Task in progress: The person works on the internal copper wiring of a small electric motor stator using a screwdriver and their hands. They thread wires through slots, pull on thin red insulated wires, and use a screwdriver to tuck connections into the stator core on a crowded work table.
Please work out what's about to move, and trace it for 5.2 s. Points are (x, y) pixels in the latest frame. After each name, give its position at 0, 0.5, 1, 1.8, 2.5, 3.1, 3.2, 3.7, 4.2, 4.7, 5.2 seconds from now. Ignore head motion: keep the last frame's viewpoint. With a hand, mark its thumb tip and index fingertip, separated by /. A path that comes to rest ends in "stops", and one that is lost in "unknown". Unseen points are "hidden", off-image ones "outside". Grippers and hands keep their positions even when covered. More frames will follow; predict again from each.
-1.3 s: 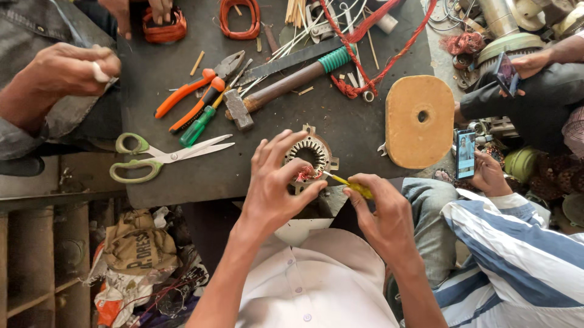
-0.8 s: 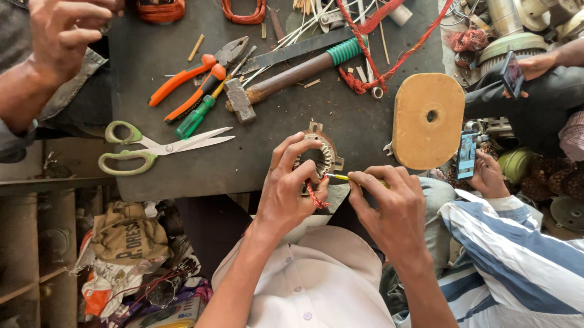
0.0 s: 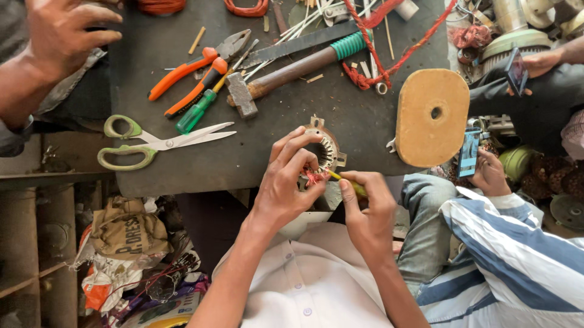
small yellow screwdriver: (349, 183) (374, 185) (348, 199) (347, 179) (345, 209) (356, 199) (357, 192) (363, 169) (332, 230) (358, 204) (367, 176)
red wire bundle: (313, 178) (309, 177) (302, 177) (308, 173) (302, 174) (322, 180) (322, 186) (311, 179) (304, 183) (326, 187) (332, 183)
left hand: (321, 181)/(311, 171) (319, 178)/(319, 174) (316, 172)/(314, 166) (299, 160)/(308, 145) (291, 192)/(286, 186) (309, 197)/(319, 178) (307, 190)/(319, 177) (306, 175)/(303, 171) (316, 221)/(314, 213) (321, 191)/(324, 177) (322, 187)/(328, 175)
right hand: (343, 183)/(347, 176) (371, 184)/(370, 177) (323, 192)/(327, 175) (319, 173)/(314, 163) (318, 188)/(317, 182) (336, 188)/(339, 187) (338, 181)/(341, 180) (341, 158)/(340, 157) (321, 203)/(321, 191) (340, 180)/(336, 172) (334, 169)/(340, 159)

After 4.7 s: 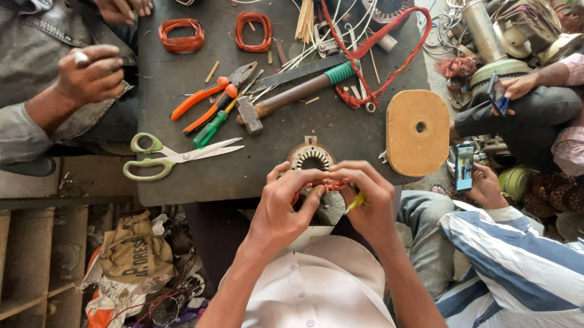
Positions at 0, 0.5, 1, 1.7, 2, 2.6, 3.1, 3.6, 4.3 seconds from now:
small yellow screwdriver: (356, 202) (364, 177) (347, 198) (340, 177) (338, 171) (378, 191) (368, 200) (359, 199) (355, 196)
red wire bundle: (327, 186) (332, 183) (325, 166) (321, 168) (318, 166) (306, 179) (300, 194) (315, 175) (318, 177)
left hand: (322, 189)/(324, 176) (323, 187)/(328, 176) (322, 180)/(317, 174) (309, 174)/(311, 159) (324, 174)/(320, 161) (316, 172)/(313, 165) (312, 187)/(321, 181) (331, 191)/(318, 168) (325, 185)/(317, 178)
right hand: (339, 182)/(335, 173) (334, 172)/(339, 162) (329, 187)/(327, 170) (326, 177)/(324, 172) (323, 174)/(323, 173) (361, 181)/(359, 179) (352, 192)/(350, 191) (351, 196)/(353, 186) (346, 196)/(346, 185)

